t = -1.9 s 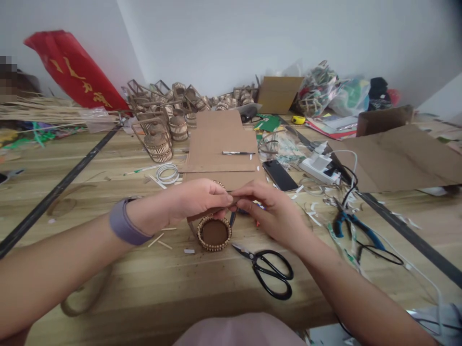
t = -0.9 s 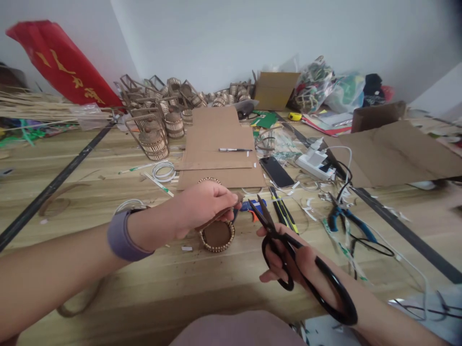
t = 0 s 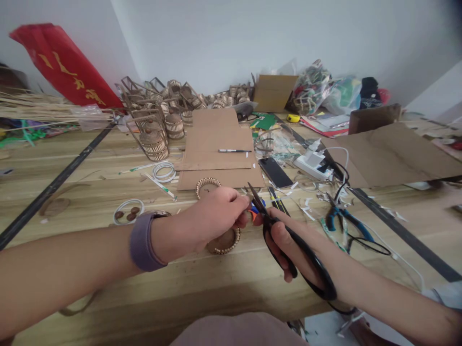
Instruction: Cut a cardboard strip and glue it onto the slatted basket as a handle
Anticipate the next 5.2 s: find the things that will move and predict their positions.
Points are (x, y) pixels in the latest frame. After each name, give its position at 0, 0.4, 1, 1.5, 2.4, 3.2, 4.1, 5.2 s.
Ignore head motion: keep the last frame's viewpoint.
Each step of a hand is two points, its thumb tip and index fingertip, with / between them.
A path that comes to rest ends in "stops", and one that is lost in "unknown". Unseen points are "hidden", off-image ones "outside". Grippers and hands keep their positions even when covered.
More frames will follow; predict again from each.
black scissors: (287, 244) (285, 244) (290, 247) (290, 247) (277, 251) (287, 249) (255, 257) (256, 257)
brown cardboard strip: hidden hidden (235, 221) (237, 222) (225, 216) hidden (225, 217) (225, 216)
round slatted basket: (224, 238) (223, 241) (216, 244) (216, 244) (209, 236) (213, 244) (212, 240) (212, 246)
left hand: (253, 201)/(245, 219) (253, 201)/(244, 222) (252, 224)/(229, 236) (249, 223)/(234, 238) (243, 217)/(212, 234) (241, 211)/(234, 229) (240, 219)/(215, 231) (225, 221)/(222, 227)
right hand: (265, 223)/(258, 239) (255, 229)/(251, 232) (285, 236)/(254, 240) (276, 248)/(259, 247) (262, 248)/(254, 245) (262, 233)/(250, 244) (253, 250)/(248, 243) (235, 217)/(227, 216)

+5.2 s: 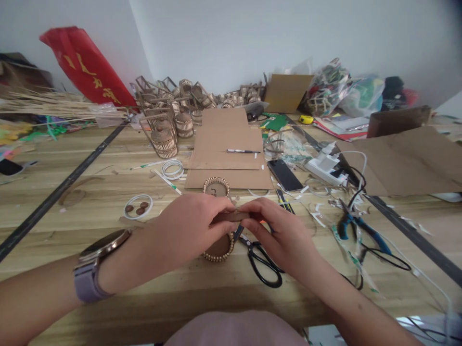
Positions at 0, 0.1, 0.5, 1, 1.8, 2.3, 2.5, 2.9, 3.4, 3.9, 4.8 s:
blue hot glue gun: (265, 209) (265, 209) (263, 212) (269, 207) (305, 208) (318, 210) (310, 208) (294, 204) (286, 203) stops
left hand: (232, 221)/(229, 227) (232, 220)/(231, 224) (227, 221)/(227, 223) (223, 220)/(226, 222) (225, 223)/(228, 225) (229, 222)/(219, 228) (231, 220)/(218, 226) (229, 219)/(214, 225) stops
right hand: (243, 217)/(235, 216) (245, 219)/(237, 213) (274, 219)/(276, 221) (269, 223)/(274, 217) (290, 215)/(295, 223) (307, 219)/(301, 231) unknown

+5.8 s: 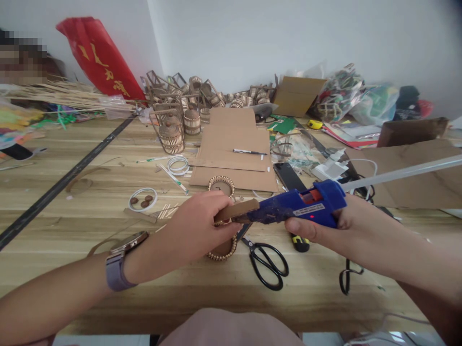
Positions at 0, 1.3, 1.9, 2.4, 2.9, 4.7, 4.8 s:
blue hot glue gun: (303, 208) (317, 205) (319, 208) (310, 208) (309, 210) hidden (305, 199)
right hand: (280, 217)/(302, 232) (295, 217)/(304, 223) (293, 224)/(301, 231) (286, 224)/(294, 231) (283, 223)/(291, 231) unknown

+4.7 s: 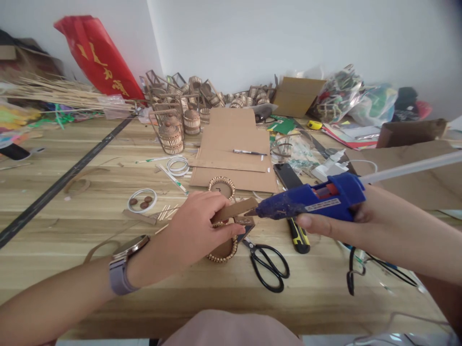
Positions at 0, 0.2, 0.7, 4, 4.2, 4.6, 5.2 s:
blue hot glue gun: hidden (307, 202) (303, 202) hidden (315, 201) (307, 200) (315, 188)

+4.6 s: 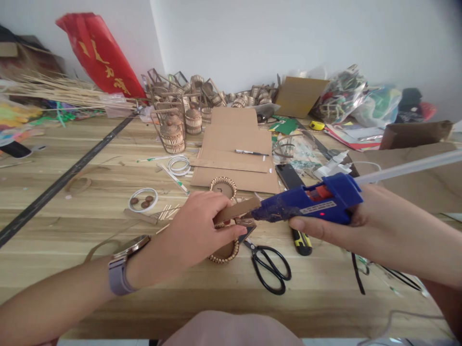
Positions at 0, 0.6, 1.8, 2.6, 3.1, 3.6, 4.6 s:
blue hot glue gun: (313, 203) (321, 190) (313, 210) (349, 209) (336, 212) (322, 215) (331, 222)
right hand: (286, 216)/(302, 222) (293, 203)/(315, 214) (284, 222)/(297, 232) (319, 223)/(334, 232) unknown

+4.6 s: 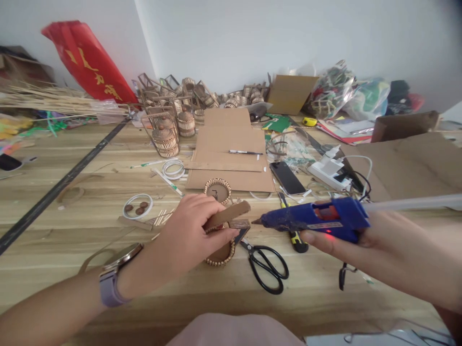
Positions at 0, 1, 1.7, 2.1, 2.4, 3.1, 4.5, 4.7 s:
blue hot glue gun: (319, 219) hidden hidden hidden hidden hidden (278, 236) (278, 236)
brown cardboard strip: (228, 213) (229, 216) (242, 221) (245, 221) (245, 222) (244, 222) (235, 212) (228, 217)
left hand: (234, 226)/(222, 228) (232, 227)/(220, 229) (234, 227)/(244, 216) (233, 230)/(244, 224) (233, 231)/(244, 224) (232, 229)/(243, 224) (232, 222)/(234, 223) (231, 221)/(233, 216)
right hand: (300, 229)/(306, 230) (241, 234)/(240, 215) (238, 229)/(245, 228) (238, 229)/(240, 227) (240, 230)/(241, 228) (238, 230)/(241, 228) (237, 216)/(239, 224) (236, 218)/(241, 225)

